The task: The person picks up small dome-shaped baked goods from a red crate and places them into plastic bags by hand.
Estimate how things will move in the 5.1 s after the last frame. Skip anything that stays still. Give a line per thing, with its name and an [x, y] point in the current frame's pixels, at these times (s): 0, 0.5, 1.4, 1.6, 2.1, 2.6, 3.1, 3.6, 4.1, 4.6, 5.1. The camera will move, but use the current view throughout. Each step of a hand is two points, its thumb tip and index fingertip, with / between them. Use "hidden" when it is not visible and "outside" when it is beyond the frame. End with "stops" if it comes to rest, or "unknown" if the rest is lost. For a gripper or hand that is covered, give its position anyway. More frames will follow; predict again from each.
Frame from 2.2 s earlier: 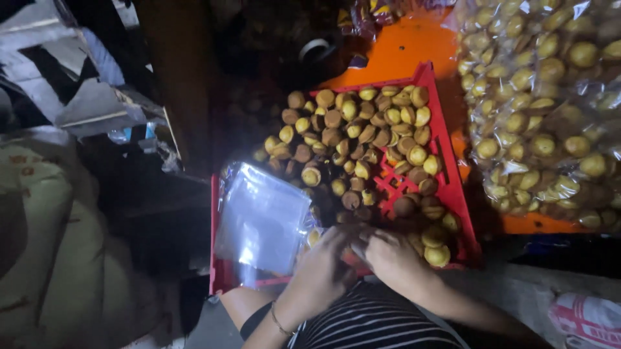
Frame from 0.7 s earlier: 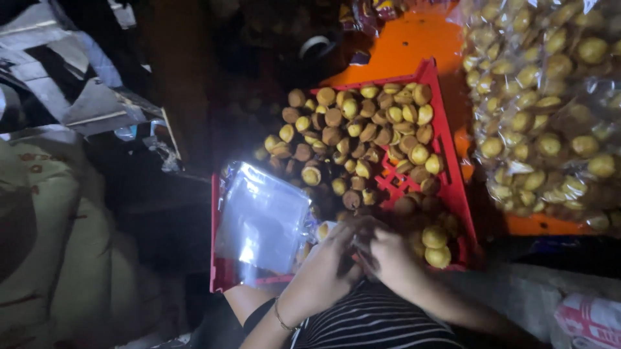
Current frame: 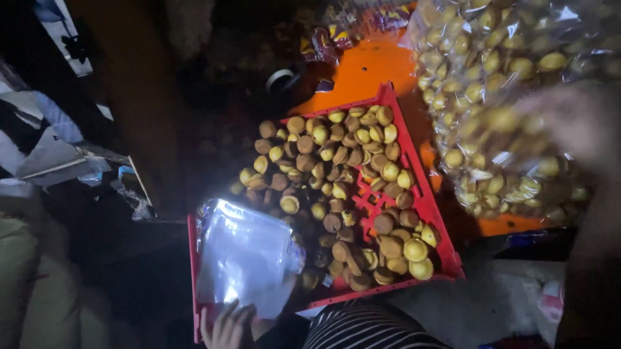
clear plastic bag of baked goods: [500, 131] [528, 86] stops
clear plastic bag: hidden hidden [344, 329] [325, 309] [307, 300] [306, 302] [305, 298] [306, 302] [302, 302] [307, 299] [304, 283]
handful of dome-shaped baked goods: hidden hidden hidden hidden [374, 169] [335, 146] [344, 155] [313, 172] [300, 146] [266, 181] [304, 257]
left hand: [251, 315]/[255, 309] [316, 285]/[319, 272] [326, 293]/[327, 302] [294, 274]/[295, 280] [270, 299]/[283, 281] [269, 302]/[283, 287] [270, 300]/[283, 284] [269, 305]/[282, 290] [267, 309]/[280, 293] [272, 308]/[281, 298] [300, 273]/[299, 238]
right hand: [522, 116]/[514, 109] [430, 169]/[409, 156] [366, 299]/[365, 287] [363, 265]/[357, 269] [364, 179]/[380, 158] [339, 154]/[335, 140] [337, 169]/[341, 153] [309, 185]/[306, 165] [301, 161]/[292, 139] [279, 179]/[251, 182] [315, 262]/[302, 259]

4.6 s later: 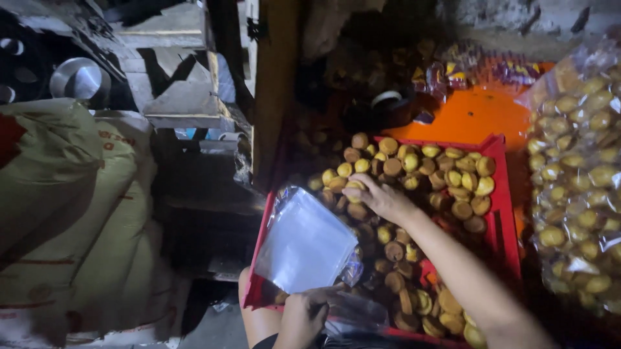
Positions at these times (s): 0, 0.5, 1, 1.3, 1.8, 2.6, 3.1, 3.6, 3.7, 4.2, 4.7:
clear plastic bag: [354, 315] [352, 298] [376, 315] [389, 304] [394, 295] [371, 287] [540, 106] [531, 123] [525, 127] stops
clear plastic bag: hidden hidden hidden hidden hidden hidden hidden hidden [332, 269] [376, 295] [351, 297]
handful of dome-shaped baked goods: [355, 189] [364, 274] [377, 310] [392, 303] hidden hidden hidden hidden hidden hidden hidden
dome-shaped baked good: hidden hidden hidden [463, 252] [407, 289] hidden hidden hidden hidden hidden hidden
left hand: [321, 308]/[333, 303] [357, 287]/[364, 253] [379, 323]/[398, 284] [386, 316]/[406, 272] [388, 314]/[407, 269] [354, 279]/[372, 268] unknown
right hand: [365, 192]/[344, 185] [373, 283]/[362, 275] [390, 311]/[381, 311] [456, 260]/[463, 243] [423, 251]/[421, 246] [394, 277]/[397, 279] [559, 73]/[560, 76] [536, 103]/[545, 95] [499, 117]/[490, 122] [400, 287]/[407, 290] [427, 216]/[416, 200]

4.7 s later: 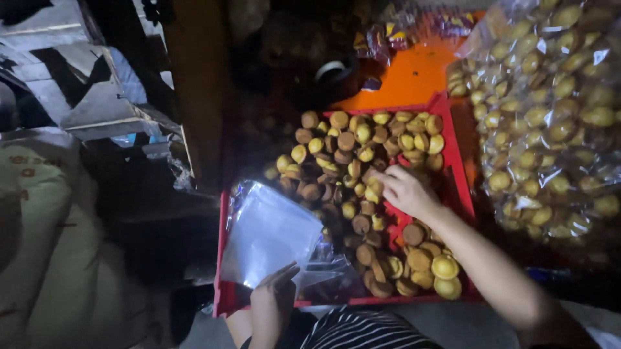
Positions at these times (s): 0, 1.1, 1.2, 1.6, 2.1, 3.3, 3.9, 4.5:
clear plastic bag: [325, 283] [326, 290] [325, 287] [326, 290] [325, 297] [352, 281] [359, 293] [367, 289]
handful of dome-shaped baked goods: [376, 184] [373, 223] [372, 234] [371, 200] [363, 204] [360, 256] [359, 295] [364, 291]
left hand: [288, 285]/[300, 272] [290, 296]/[302, 280] [289, 296]/[300, 279] [290, 298]/[303, 282] [296, 300]/[306, 285] [364, 280]/[364, 252] [346, 329]/[367, 283] [357, 319]/[366, 275]
right hand: [384, 186]/[371, 173] [373, 229]/[370, 210] [371, 242]/[366, 225] [371, 212]/[366, 198] [393, 204]/[353, 209] [361, 272]/[352, 245] [423, 277]/[408, 260] [434, 283]/[436, 269]

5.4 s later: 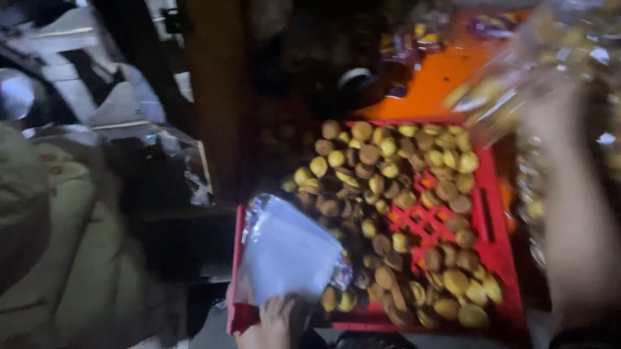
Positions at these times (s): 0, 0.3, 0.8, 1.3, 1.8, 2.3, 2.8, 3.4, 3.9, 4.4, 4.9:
clear plastic bag: [493, 102] [493, 86] [483, 89] stops
clear plastic bag: hidden hidden hidden [280, 279] [336, 304] outside [320, 319] [314, 312] [318, 313] [339, 321] [366, 304]
handful of dome-shaped baked goods: hidden hidden hidden hidden hidden hidden hidden [326, 160] [315, 174] [322, 219] [366, 257]
left hand: [302, 314]/[297, 296] [288, 300]/[289, 291] [291, 295]/[283, 279] [281, 290]/[285, 268] [320, 330]/[325, 328] [339, 336]/[336, 333] [279, 307]/[287, 303] [274, 320]/[284, 305] [278, 321]/[289, 306] [300, 324]/[319, 306] [347, 298]/[355, 280]
right hand: [510, 90]/[507, 85] [519, 54]/[518, 49] [382, 227]/[367, 221] [346, 345]/[335, 334] [358, 302]/[380, 281] [349, 324]/[350, 329] [343, 290]/[340, 292] [328, 171]/[320, 150] [307, 192]/[314, 159] [325, 231]/[319, 208] [365, 267]/[389, 229]

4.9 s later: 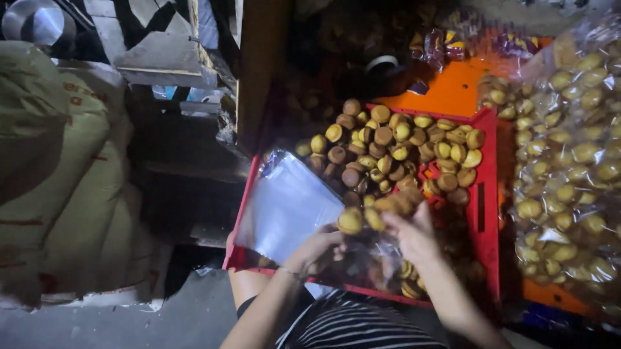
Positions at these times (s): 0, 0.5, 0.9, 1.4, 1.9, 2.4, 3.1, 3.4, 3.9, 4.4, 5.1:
clear plastic bag: [364, 260] [359, 279] [346, 283] [353, 271] [347, 272] [464, 168] [480, 81] stops
clear plastic bag: hidden hidden hidden hidden hidden hidden hidden [310, 212] [359, 227] [336, 292] [307, 254]
handful of dome-shaped baked goods: [374, 215] [359, 247] [342, 283] [346, 276] hidden hidden hidden hidden hidden hidden hidden
dome-shaped baked good: hidden hidden [361, 221] [361, 272] hidden hidden hidden hidden hidden hidden hidden
left hand: [350, 248]/[359, 235] [376, 301]/[395, 277] [325, 303]/[343, 259] [342, 295]/[353, 255] [351, 291]/[357, 245] [284, 255]/[288, 239] [270, 231]/[274, 230] [327, 219]/[322, 216] [352, 243]/[357, 243] [328, 259]/[327, 259] [282, 232]/[286, 241]
right hand: [371, 223]/[400, 193] [355, 258]/[334, 242] [362, 227]/[353, 212] [369, 248]/[366, 238] [344, 282]/[343, 273] [489, 157]/[490, 156] [484, 61]/[488, 43] [343, 224]/[325, 181] [370, 244]/[373, 233] [347, 266]/[348, 280] [339, 224]/[346, 219]

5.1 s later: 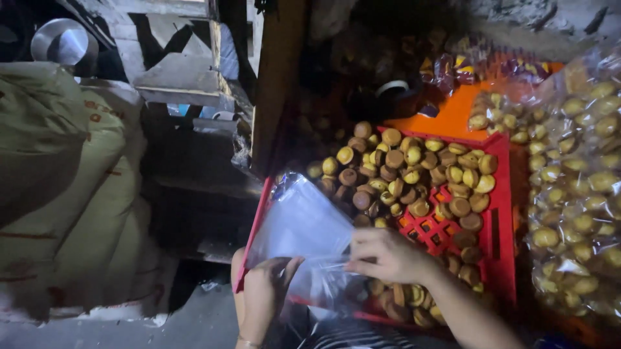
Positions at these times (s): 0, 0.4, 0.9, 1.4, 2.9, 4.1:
clear plastic bag: [320, 286] [310, 295] [321, 294] [332, 297] [331, 297] [331, 307]
handful of dome-shaped baked goods: hidden [362, 158] [336, 160] [349, 157] [301, 165] [351, 258]
left hand: [295, 262]/[298, 271] [277, 287]/[292, 272] [285, 285]/[302, 271] [297, 286]/[314, 273] [298, 292]/[317, 276] [334, 281]/[345, 251]
right hand: [352, 257]/[360, 251] [360, 170]/[356, 154] [329, 166]/[339, 148] [343, 168]/[347, 142] [300, 176]/[298, 158] [361, 269]/[347, 249]

